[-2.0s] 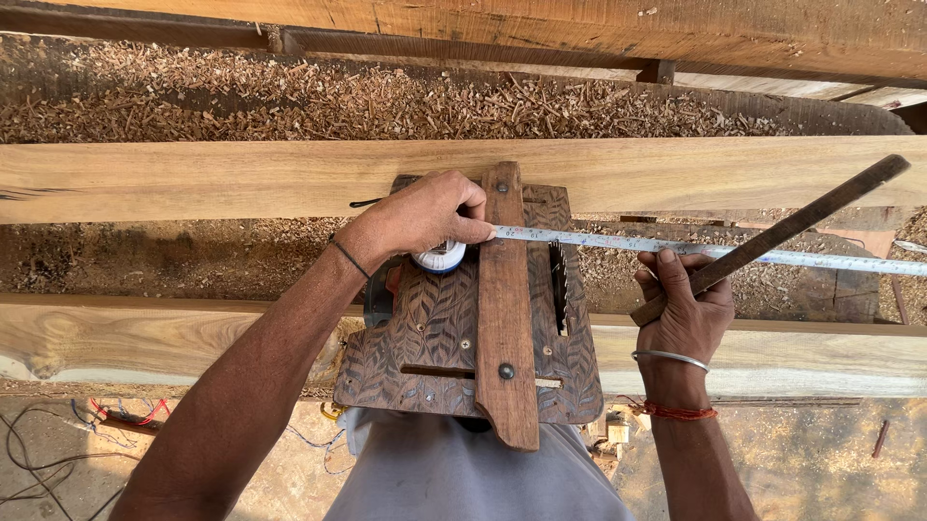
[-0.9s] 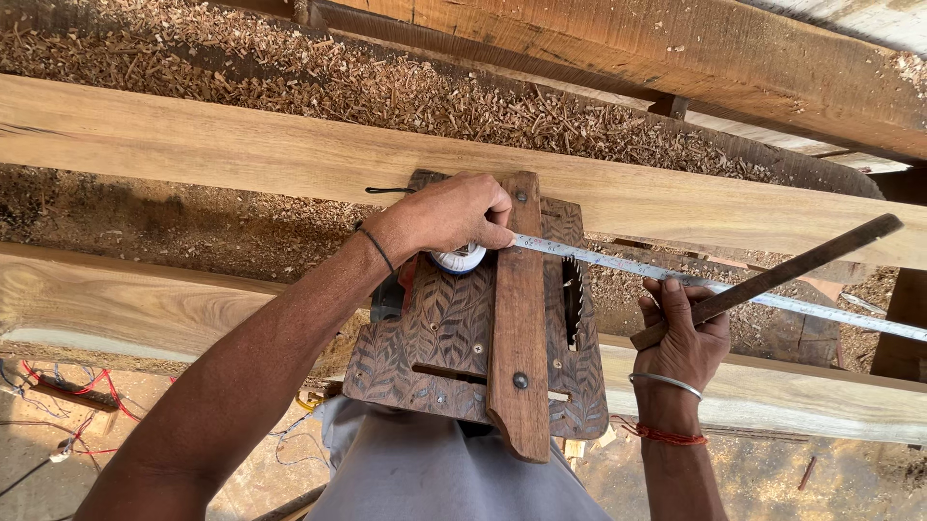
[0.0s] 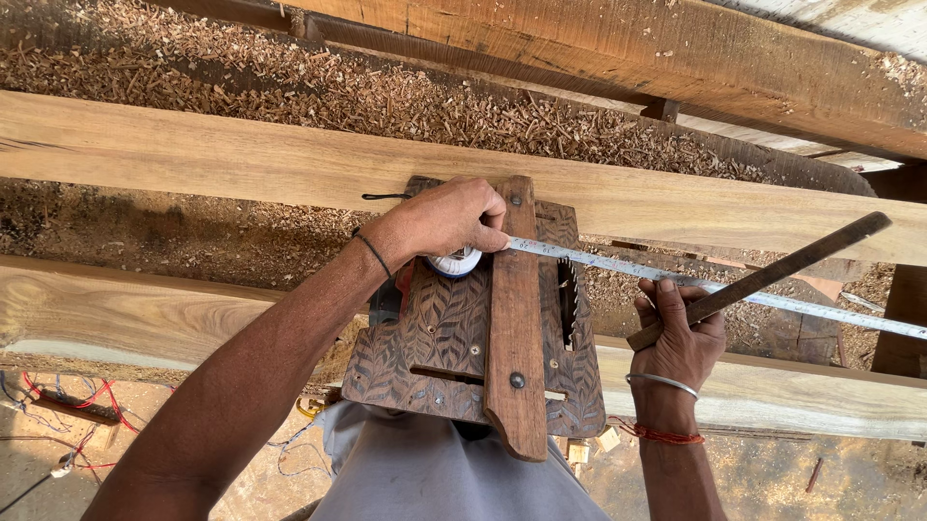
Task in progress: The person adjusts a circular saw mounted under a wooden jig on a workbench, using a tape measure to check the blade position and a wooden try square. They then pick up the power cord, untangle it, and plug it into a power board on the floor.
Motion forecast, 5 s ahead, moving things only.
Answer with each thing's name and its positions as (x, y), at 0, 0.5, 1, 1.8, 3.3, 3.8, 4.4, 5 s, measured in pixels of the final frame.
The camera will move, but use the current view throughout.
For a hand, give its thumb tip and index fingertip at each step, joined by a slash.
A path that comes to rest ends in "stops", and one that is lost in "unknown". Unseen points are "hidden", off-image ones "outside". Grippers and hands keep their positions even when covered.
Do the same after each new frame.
blue and white tape measure: (453, 259) (462, 269) (440, 330) (442, 328) (442, 327) (443, 326) (444, 327) (439, 348)
dark wooden stick (try square): (759, 281) (808, 291) (784, 346) (781, 345) (776, 346) (777, 342) (846, 214) (561, 115)
left hand: (501, 248)/(483, 242) (513, 252)/(488, 244) (495, 312)/(470, 300) (497, 309)/(472, 300) (498, 309)/(467, 305) (496, 308)/(469, 302) (499, 310)/(469, 302) (490, 327)/(465, 319)
right hand: (669, 286)/(682, 292) (708, 293)/(720, 298) (683, 345)/(691, 350) (681, 344)/(690, 348) (679, 345)/(687, 349) (678, 344)/(687, 347) (786, 308)/(775, 279) (618, 119)/(591, 111)

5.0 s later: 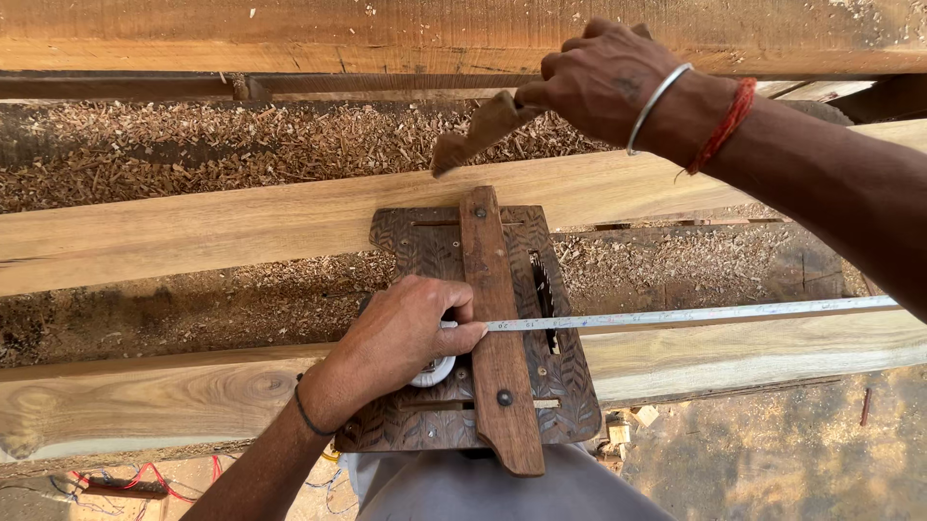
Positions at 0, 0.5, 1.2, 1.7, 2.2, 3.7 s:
blue and white tape measure: (433, 369) (431, 377) (430, 377) (431, 376) (432, 370) (246, 334)
dark wooden stick (try square): (507, 113) (471, 87) (475, 113) (521, 122) (521, 131) (687, 227)
left hand: (479, 337)/(454, 335) (482, 342)/(456, 339) (482, 343)/(455, 341) (479, 342)/(458, 336) (481, 339)/(458, 336) (174, 269)/(233, 246)
right hand: (563, 105)/(536, 102) (521, 85)/(494, 82) (522, 104)/(494, 92) (547, 119)/(524, 112) (554, 133)/(536, 121) (656, 272)/(644, 257)

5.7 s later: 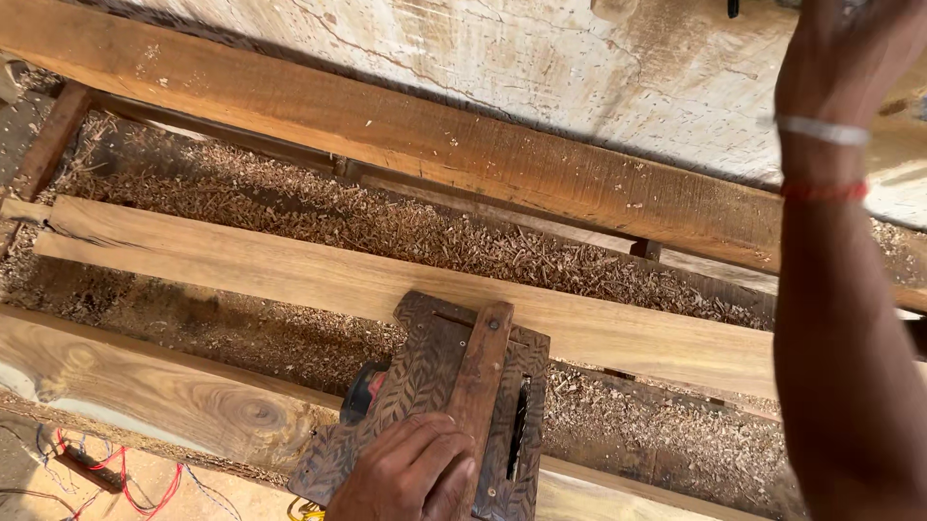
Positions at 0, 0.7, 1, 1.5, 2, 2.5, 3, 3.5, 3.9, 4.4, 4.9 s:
circular saw with patterned wooden jig: (449, 408) (454, 416) (422, 427) (375, 421) (383, 398) (387, 394) (385, 401) (394, 408) (393, 415) (395, 415) (409, 427)
left hand: (468, 464)/(462, 444) outside/(489, 460) (417, 488)/(445, 451) (321, 486)/(330, 443) (290, 465)/(304, 414) (301, 473)/(304, 421) (290, 483)/(301, 427) (308, 496)/(309, 438) (300, 496)/(305, 446) (285, 497)/(307, 446) outside/(323, 482)

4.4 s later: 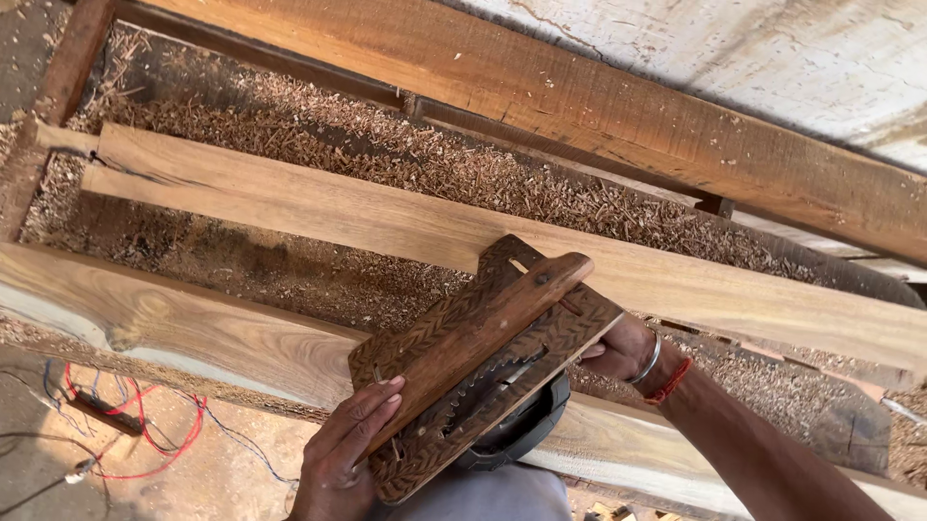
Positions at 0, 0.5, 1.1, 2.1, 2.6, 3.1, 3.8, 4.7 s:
circular saw with patterned wooden jig: (481, 365) (492, 370) (500, 373) (494, 349) (528, 341) (544, 335) (589, 376) (586, 370)
left hand: (369, 443)/(397, 395) (406, 480)/(414, 429) (417, 487)/(428, 446) (407, 434)/(437, 372) (533, 422)/(555, 382) (557, 437)/(592, 394) (575, 413)/(620, 393) (576, 435)/(627, 411)
right hand: (570, 298)/(551, 307) (617, 339)/(582, 332) (652, 353)/(620, 343) (529, 427)/(502, 423) (517, 430)/(493, 414) (516, 427)/(495, 413) (595, 423)/(595, 408) (604, 414)/(598, 392)

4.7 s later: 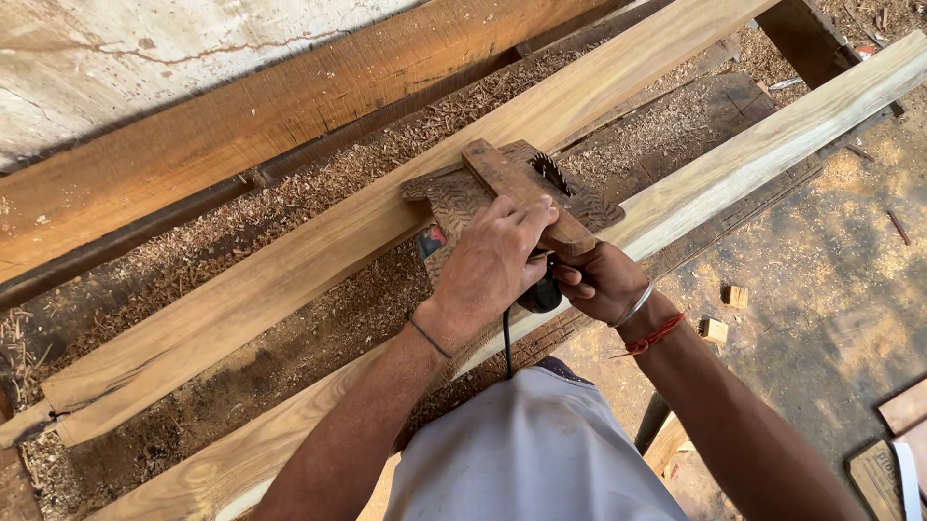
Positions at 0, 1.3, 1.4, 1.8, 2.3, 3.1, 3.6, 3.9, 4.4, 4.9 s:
circular saw with patterned wooden jig: (507, 217) (509, 214) (508, 212) (509, 213) (510, 213) (510, 212) (509, 210) (506, 211) (483, 219) (479, 229)
left hand: (541, 260)/(549, 210) (554, 284)/(548, 221) (537, 285)/(549, 217) (512, 272)/(547, 211) (515, 262)/(536, 205) (512, 255)/(514, 206) (536, 266)/(522, 203) (550, 283)/(542, 263) (518, 231)/(532, 223) (505, 239)/(530, 228)
right hand: (562, 243)/(547, 235) (541, 278)/(555, 252) (547, 274)/(556, 251) (551, 267)/(553, 247) (547, 262)/(553, 242) (542, 258)/(546, 237) (549, 252)/(551, 234) (628, 236)/(610, 231) (561, 180)/(549, 174) (547, 176)/(530, 180)

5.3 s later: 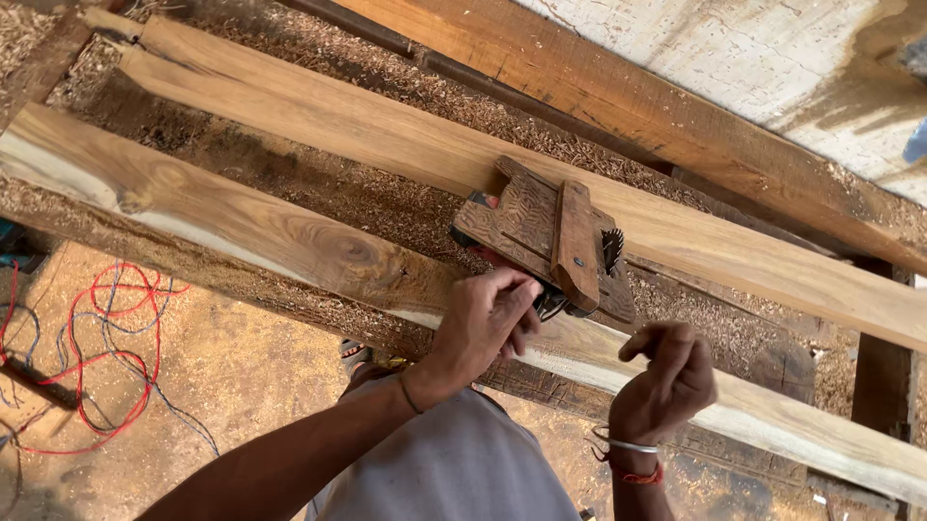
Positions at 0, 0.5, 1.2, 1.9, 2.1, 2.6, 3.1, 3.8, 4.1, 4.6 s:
circular saw with patterned wooden jig: (542, 239) (565, 250) (623, 210) (624, 225) (621, 216) stops
left hand: (536, 290)/(542, 296) (534, 274)/(578, 247) (623, 254)/(633, 230) (627, 285)/(627, 260) (614, 268)/(613, 243) (615, 283)/(613, 233) (613, 287)/(630, 236) (627, 306)/(643, 252) stops
right hand: (677, 322)/(643, 322) (561, 310)/(578, 298) (663, 261)/(654, 267) (656, 308)/(636, 293) (633, 297)/(622, 278) (622, 284)/(644, 282) (612, 282)/(631, 280) (637, 293)/(646, 286) stops

